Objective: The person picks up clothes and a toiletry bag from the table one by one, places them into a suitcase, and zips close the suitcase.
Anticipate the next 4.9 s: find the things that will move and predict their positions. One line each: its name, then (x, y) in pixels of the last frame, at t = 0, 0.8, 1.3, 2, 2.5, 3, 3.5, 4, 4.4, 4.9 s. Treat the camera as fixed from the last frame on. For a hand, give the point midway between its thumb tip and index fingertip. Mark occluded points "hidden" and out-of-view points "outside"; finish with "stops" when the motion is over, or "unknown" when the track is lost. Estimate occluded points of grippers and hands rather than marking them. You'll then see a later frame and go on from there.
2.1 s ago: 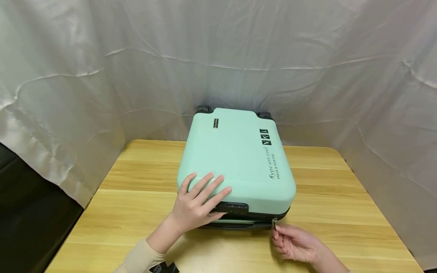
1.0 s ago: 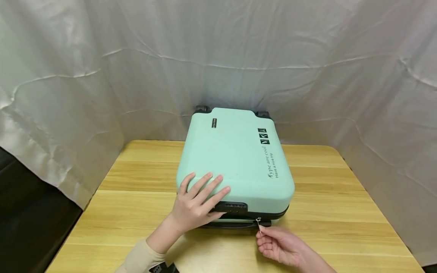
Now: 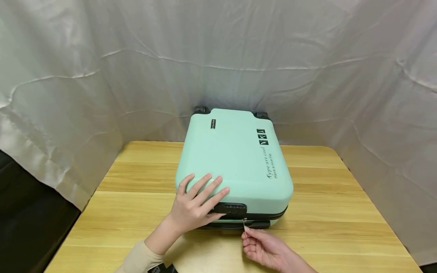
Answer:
left hand: (229, 202) (228, 203) (222, 200) (223, 200) (221, 200) (223, 219) (227, 236) (223, 230) (224, 226) (233, 226)
right hand: (245, 232) (240, 232) (241, 232) (235, 232) (239, 235) (251, 228) (267, 212) (266, 200) (261, 195) (257, 196)

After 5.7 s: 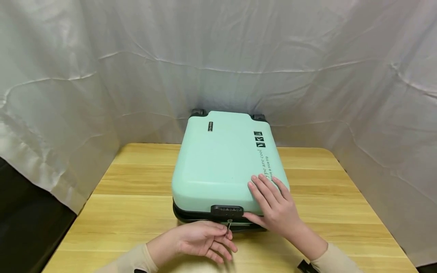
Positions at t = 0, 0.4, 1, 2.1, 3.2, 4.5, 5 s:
left hand: (230, 234) (225, 235) (208, 234) (190, 233) (191, 235) (183, 231) (175, 229)

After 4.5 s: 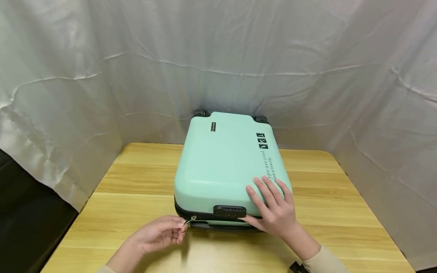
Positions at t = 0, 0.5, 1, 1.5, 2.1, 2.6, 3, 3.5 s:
left hand: (185, 230) (177, 228) (169, 224) (172, 220) (173, 216) (168, 212) (169, 211) unknown

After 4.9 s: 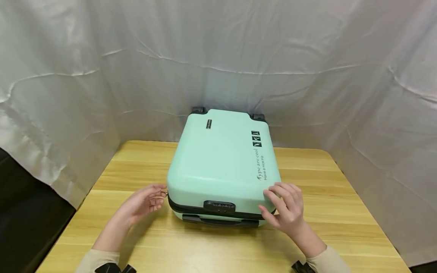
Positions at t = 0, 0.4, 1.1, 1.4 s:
left hand: (166, 189) (167, 171) (189, 149) unknown
right hand: (264, 198) (273, 197) (269, 199) unknown

